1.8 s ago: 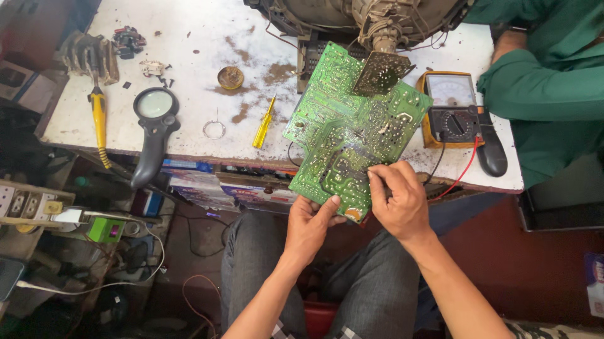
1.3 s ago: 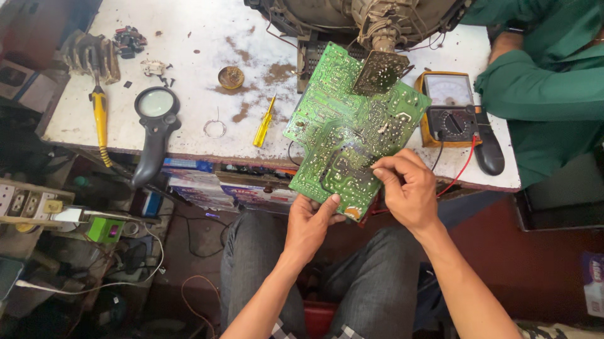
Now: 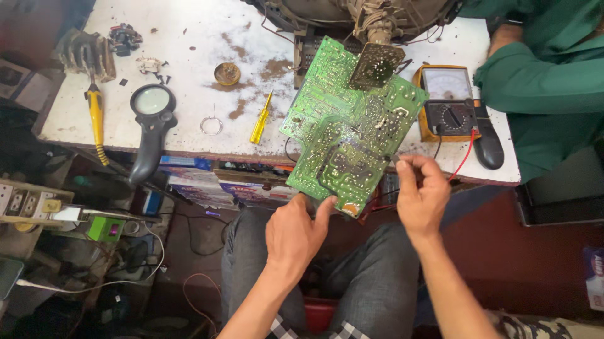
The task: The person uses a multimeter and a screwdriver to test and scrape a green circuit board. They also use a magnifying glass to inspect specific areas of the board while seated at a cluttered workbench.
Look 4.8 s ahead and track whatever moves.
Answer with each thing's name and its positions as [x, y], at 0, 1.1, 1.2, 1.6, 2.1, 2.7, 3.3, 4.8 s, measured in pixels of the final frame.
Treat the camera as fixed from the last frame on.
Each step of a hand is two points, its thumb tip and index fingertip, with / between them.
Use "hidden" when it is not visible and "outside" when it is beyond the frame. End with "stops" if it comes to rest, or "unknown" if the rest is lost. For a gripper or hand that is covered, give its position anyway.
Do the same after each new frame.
black magnifying glass: [152, 124] [152, 124] [152, 124] [152, 124] [152, 124] [152, 124] [152, 124] [357, 204]
small flat metal blade: [394, 159] hidden hidden hidden hidden [366, 224] [360, 231] hidden
left hand: [330, 199]/[313, 207] [360, 175]/[359, 172] [360, 174]/[358, 170] [363, 163]/[366, 155] [314, 231]/[313, 230] [362, 217]/[364, 215] [350, 233]/[350, 237] [354, 227]/[347, 215]
right hand: [402, 161]/[402, 159] [416, 197]/[411, 196] [417, 197]/[413, 196] [413, 197]/[407, 197] [393, 207]/[388, 204] [373, 225]/[371, 221] [384, 228]/[384, 226] [384, 172]/[387, 163]

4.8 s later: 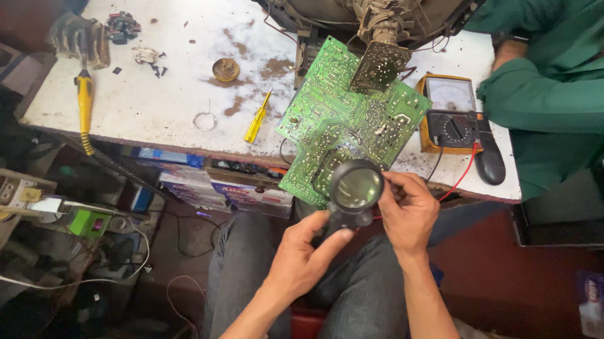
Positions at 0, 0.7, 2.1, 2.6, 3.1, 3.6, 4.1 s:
left hand: [345, 236]/[338, 223] [359, 236]/[352, 218] [357, 237]/[350, 221] [356, 237]/[349, 220] [354, 236]/[348, 219] [353, 236]/[345, 222] [332, 239]/[331, 225]
right hand: [379, 181]/[383, 172] [364, 186]/[375, 173] [360, 188]/[375, 172] [359, 186]/[373, 170] [372, 170]/[373, 162] [369, 178]/[370, 164] [368, 160]/[371, 150]

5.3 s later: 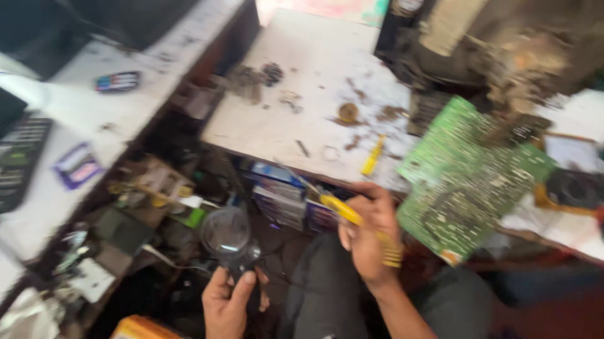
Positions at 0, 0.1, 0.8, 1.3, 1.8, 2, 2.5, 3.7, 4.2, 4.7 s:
black magnifying glass: [238, 258] [266, 248] [482, 278] stops
yellow soldering iron: [338, 206] [423, 244] [586, 313] [561, 296] [562, 288] [574, 300] [563, 313] [528, 322] [525, 323] [518, 324]
left hand: [252, 275]/[252, 261] [280, 269]/[282, 256] [480, 298]/[470, 281] [482, 301]/[475, 281] [481, 300]/[476, 280] [481, 300]/[476, 281] [481, 301]/[473, 282] [481, 300]/[474, 280] stops
right hand: [364, 207]/[350, 195] [465, 249]/[421, 229] [586, 308]/[577, 299] [563, 289]/[554, 283] [567, 278]/[552, 272] [573, 289]/[558, 287] [547, 300]/[551, 290] [524, 311]/[524, 304] [528, 315]/[519, 313] [525, 316]/[517, 308]

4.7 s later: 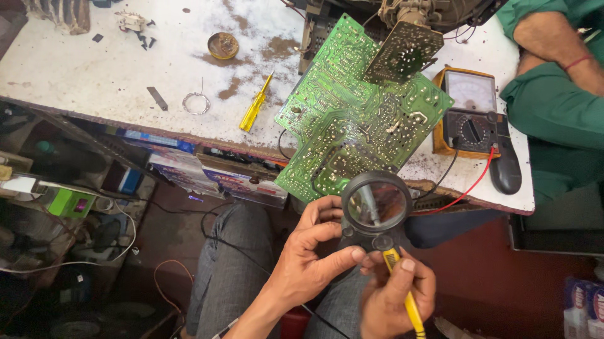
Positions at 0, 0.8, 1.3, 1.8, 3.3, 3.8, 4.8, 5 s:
yellow soldering iron: [399, 273] [418, 270] [415, 260] [419, 260] [450, 239] [465, 207] [477, 193] [464, 229]
right hand: [408, 263]/[403, 254] [431, 260]/[417, 250] [427, 251]/[410, 240] [431, 249]/[416, 239] [455, 222]/[439, 220] [468, 192]/[452, 194] [471, 177]/[461, 187] [459, 208]/[448, 217]

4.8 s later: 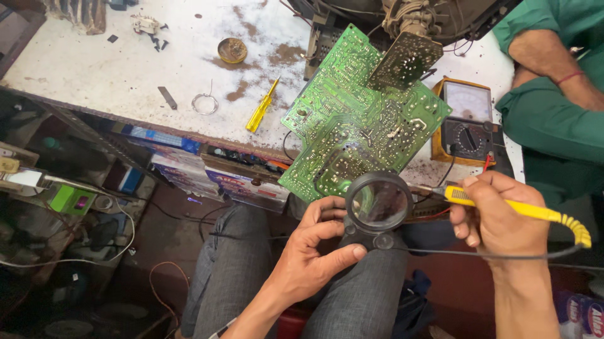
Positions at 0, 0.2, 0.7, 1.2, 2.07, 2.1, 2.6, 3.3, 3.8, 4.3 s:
yellow soldering iron: [475, 200] [463, 234] [420, 267] [419, 265] [452, 243] [452, 244] [435, 263] [442, 262] [458, 232] [469, 210]
right hand: [469, 184]/[460, 194] [458, 214]/[447, 222] [425, 251]/[418, 246] [425, 251]/[417, 245] [439, 230]/[436, 220] [439, 230]/[436, 220] [418, 242]/[422, 231] [428, 242]/[432, 231] [445, 231]/[441, 216] [456, 221]/[451, 207]

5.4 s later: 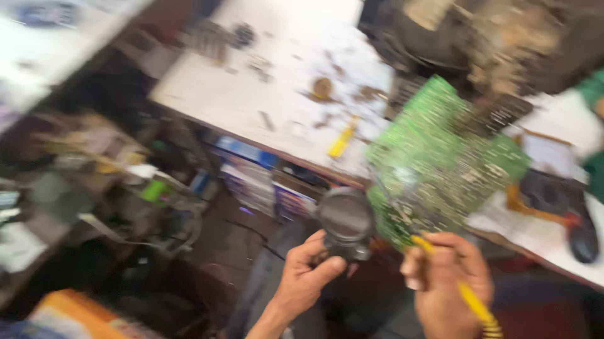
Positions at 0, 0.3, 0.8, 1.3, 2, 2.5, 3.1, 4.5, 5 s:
black magnifying glass: [342, 245] [219, 243] [165, 167] [192, 122] stops
yellow soldering iron: [442, 264] [255, 120] [154, 90] stops
yellow screwdriver: [343, 138] [343, 138] [329, 143] [315, 148] [423, 300] [510, 266] [456, 257] [503, 337] [475, 257]
left hand: [339, 261]/[345, 253] [224, 261]/[229, 253] [171, 191]/[172, 191] [200, 161]/[206, 160] [355, 272]/[352, 277] [321, 245]/[323, 265] [369, 233]/[368, 225] [379, 258]/[378, 256] [354, 255]/[340, 236]
right hand: [432, 245]/[426, 234] [249, 132]/[248, 109] [291, 127]/[291, 128] [316, 160]/[311, 145] [382, 289]/[378, 273] [473, 246]/[475, 240] [425, 230]/[437, 230] [453, 297]/[456, 307] [436, 233]/[441, 227]

